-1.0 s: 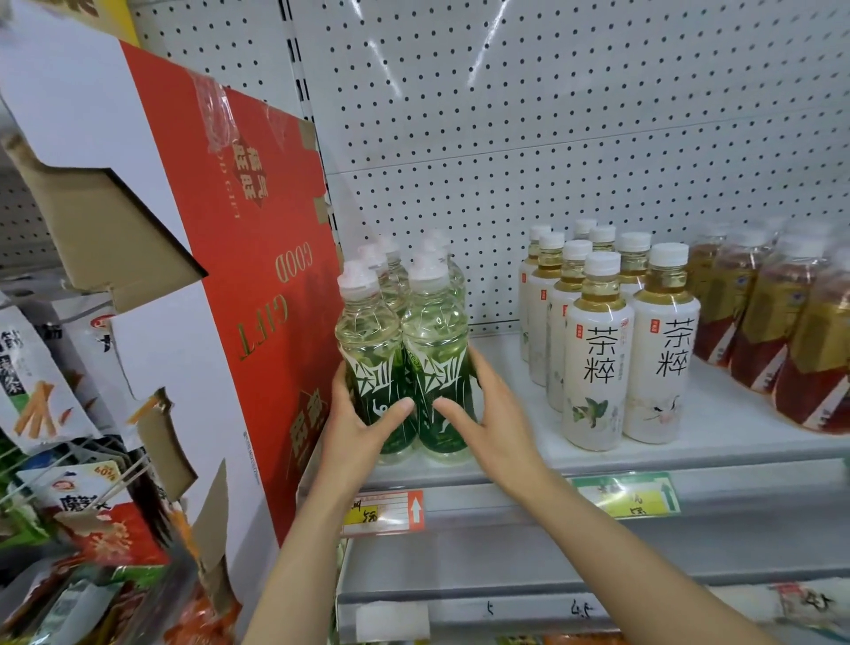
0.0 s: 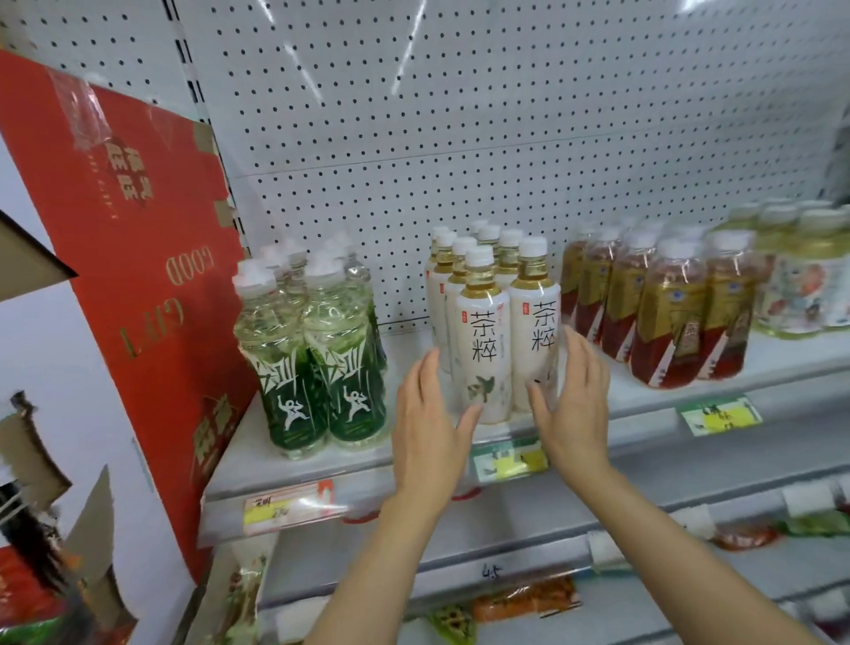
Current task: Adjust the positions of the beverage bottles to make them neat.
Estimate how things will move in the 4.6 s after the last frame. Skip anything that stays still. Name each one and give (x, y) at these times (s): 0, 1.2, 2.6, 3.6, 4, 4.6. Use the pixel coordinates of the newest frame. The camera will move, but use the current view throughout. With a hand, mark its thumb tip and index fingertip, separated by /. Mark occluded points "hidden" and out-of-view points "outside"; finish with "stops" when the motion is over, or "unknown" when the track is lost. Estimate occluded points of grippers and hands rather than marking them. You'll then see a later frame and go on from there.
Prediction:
left hand: (482, 397)/(431, 343) (619, 386)/(592, 325) (828, 307)/(806, 255) (800, 298)/(765, 272) (797, 300)/(766, 274) (801, 301)/(770, 277)
right hand: (529, 381)/(567, 330) (682, 395)/(690, 345) (818, 351)/(821, 312) (832, 290)/(823, 262) (844, 292)/(832, 263) outside/(835, 261)

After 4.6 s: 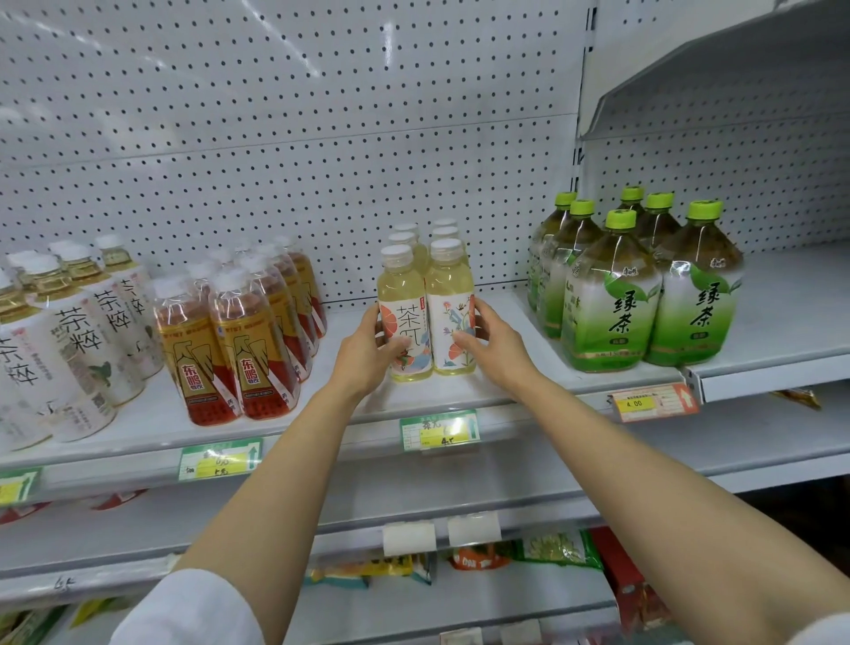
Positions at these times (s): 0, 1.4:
right hand: (455, 331)/(467, 295) (425, 351)/(463, 310)

